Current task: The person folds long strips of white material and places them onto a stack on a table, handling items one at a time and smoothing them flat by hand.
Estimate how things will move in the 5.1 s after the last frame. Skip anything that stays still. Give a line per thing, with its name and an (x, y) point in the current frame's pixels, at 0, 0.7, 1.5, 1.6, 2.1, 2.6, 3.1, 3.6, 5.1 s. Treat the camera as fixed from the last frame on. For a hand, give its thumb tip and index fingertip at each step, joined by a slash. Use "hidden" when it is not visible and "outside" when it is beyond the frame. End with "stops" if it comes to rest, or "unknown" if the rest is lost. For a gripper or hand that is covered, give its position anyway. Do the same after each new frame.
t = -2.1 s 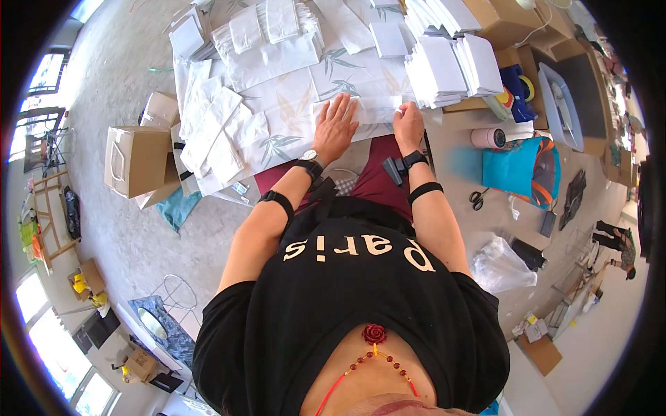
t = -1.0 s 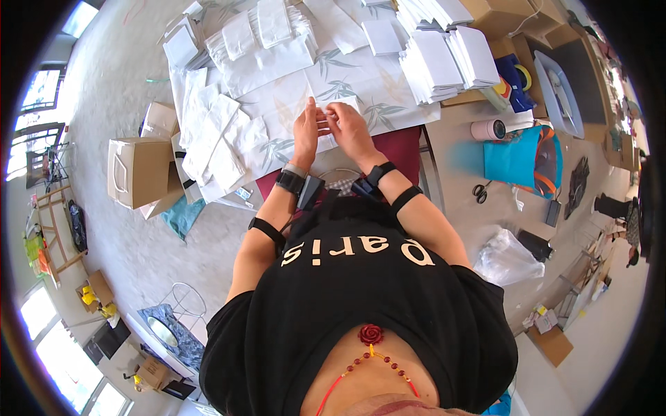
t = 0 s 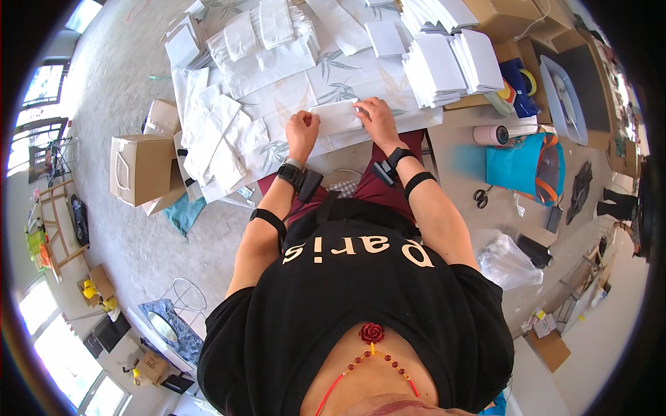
white fabric strip: (336, 116) (334, 117) (336, 116) (336, 115) (331, 116) (328, 102) (330, 102) (328, 107) hidden
left hand: (316, 116)/(312, 120) (312, 119)/(297, 111) (320, 118)/(315, 106) (319, 117)/(315, 106) (315, 115)/(312, 108) (313, 108)/(313, 101) (316, 106)/(314, 101) (313, 113)/(312, 104) (433, 76)/(408, 64)
right hand: (358, 114)/(355, 106) (355, 120)/(359, 91) (356, 114)/(361, 96) (357, 114)/(361, 93) (344, 116)/(342, 104) (342, 103)/(344, 93) (343, 106)/(340, 96) (344, 105)/(340, 96) (354, 123)/(356, 116)

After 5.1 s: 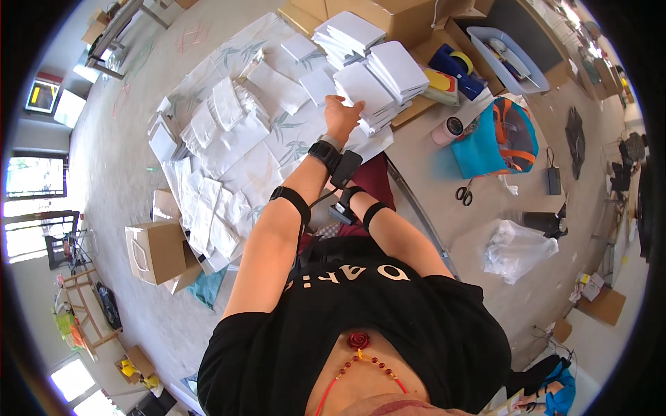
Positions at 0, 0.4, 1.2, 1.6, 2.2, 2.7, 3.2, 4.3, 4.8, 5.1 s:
small flat white paper box: (362, 87) (362, 89) (296, 123) (267, 183) (258, 197) (263, 211) (262, 220) (272, 222) (253, 207) (246, 208)
left hand: (365, 103)/(343, 101) (364, 102)/(350, 105) (297, 143)/(287, 138) (288, 198)/(264, 177) (285, 214)/(256, 184) (290, 227)/(268, 194) (289, 236)/(267, 202) (287, 241)/(275, 205) (265, 209)/(251, 179) (294, 173)/(279, 168)
right hand: (316, 172)/(317, 165) (318, 177)/(320, 174) (317, 154)/(330, 118) (283, 190)/(280, 149) (274, 177)/(266, 166) (288, 204)/(275, 181) (289, 216)/(276, 189) (297, 234)/(284, 191) (320, 162)/(327, 152) (319, 165)/(326, 152)

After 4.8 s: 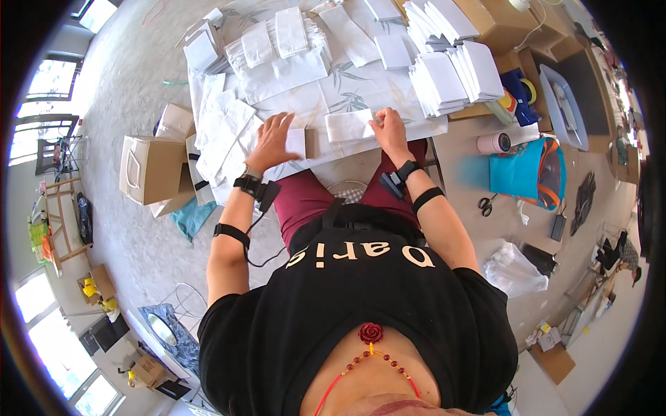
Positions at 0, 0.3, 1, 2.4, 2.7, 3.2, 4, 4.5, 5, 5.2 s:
white fabric strip: (349, 126) (350, 125) (350, 122) (353, 119) (352, 118) (348, 118) (326, 141) (325, 141) (323, 140) (336, 137)
small flat white paper box: (291, 145) (283, 143) (283, 143) (283, 143) (283, 143) (283, 143) (283, 143) (283, 145) (289, 145) (304, 141)
left hand: (296, 151)/(292, 116) (336, 124)/(321, 115) (348, 126)/(339, 120) (339, 125)/(343, 110) (339, 127)/(339, 110) (334, 122)/(333, 114) (306, 145)/(299, 128) (307, 158)/(298, 126) (298, 163)/(295, 123) (313, 160)/(311, 120)
right hand: (368, 123)/(379, 116) (364, 125)/(376, 116) (361, 127)/(375, 113) (372, 125)/(366, 106) (370, 127)/(364, 106) (369, 124)/(365, 113) (346, 145)/(341, 136) (345, 142)/(343, 134) (344, 141)/(342, 134) (357, 138)/(356, 131)

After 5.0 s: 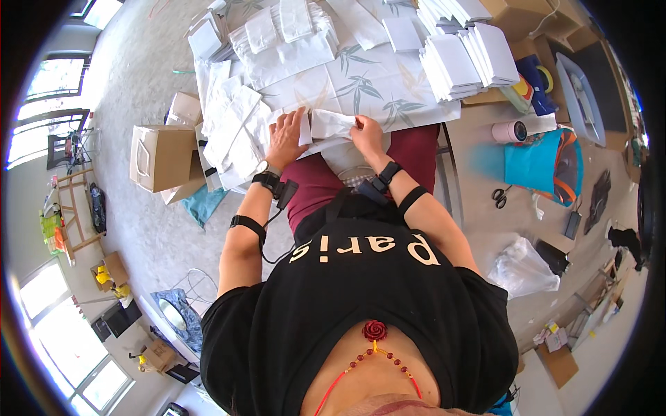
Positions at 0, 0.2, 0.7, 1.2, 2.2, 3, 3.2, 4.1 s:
white fabric strip: (333, 125) (347, 122) (364, 118) (363, 119) (357, 118) (352, 117) (356, 117) (357, 120)
small flat white paper box: (295, 130) (310, 125) (330, 124) (331, 123) (331, 123) (337, 122) stops
left hand: (306, 148)/(303, 107) (322, 145)/(319, 104) (338, 142)/(350, 120) (337, 142)/(347, 120) (339, 142)/(342, 106) (340, 142)/(340, 100) (340, 142)/(342, 100) (337, 142)/(332, 97)
right hand: (354, 125)/(352, 118) (368, 123)/(366, 116) (386, 121)/(383, 116) (384, 121)/(384, 116) (371, 113)/(366, 112) (355, 111)/(353, 114) (364, 107)/(355, 110) (366, 118)/(370, 114)

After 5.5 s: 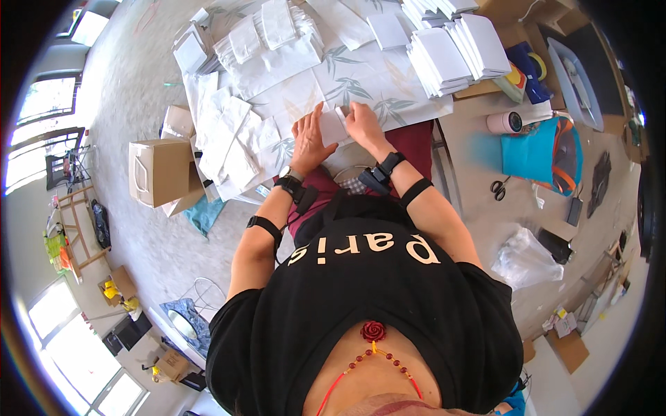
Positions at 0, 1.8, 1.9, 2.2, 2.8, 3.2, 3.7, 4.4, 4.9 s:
small flat white paper box: (328, 128) (344, 144) (347, 149) (351, 165) (359, 169) stops
left hand: (334, 144)/(319, 103) (321, 128)/(316, 118) (321, 134)/(315, 125) (332, 150)/(326, 142) (336, 150)/(337, 150) (339, 144)/(342, 147) (338, 143)/(338, 140) (342, 147)/(346, 143) (343, 142)/(347, 141)
right hand: (346, 115)/(352, 105) (350, 121)/(353, 103) (352, 126)/(354, 107) (354, 150)/(363, 128) (359, 157)/(369, 138) (368, 145)/(370, 142) (368, 140)/(368, 137) (368, 145)/(366, 142) (368, 138)/(368, 139)

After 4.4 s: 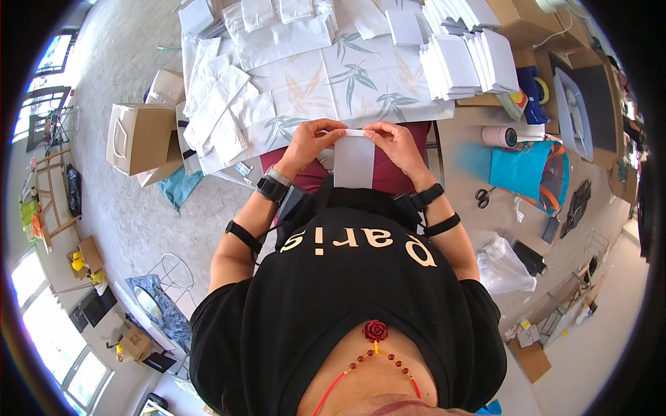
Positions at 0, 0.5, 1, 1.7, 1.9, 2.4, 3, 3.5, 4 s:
right hand: (368, 135)/(365, 132) (369, 128)/(368, 129) (369, 131)/(367, 131) (368, 131)/(366, 131) (368, 132)/(366, 132) (368, 133)/(367, 134) (358, 133)/(358, 133) (352, 131)/(353, 129) (351, 134)/(353, 131)

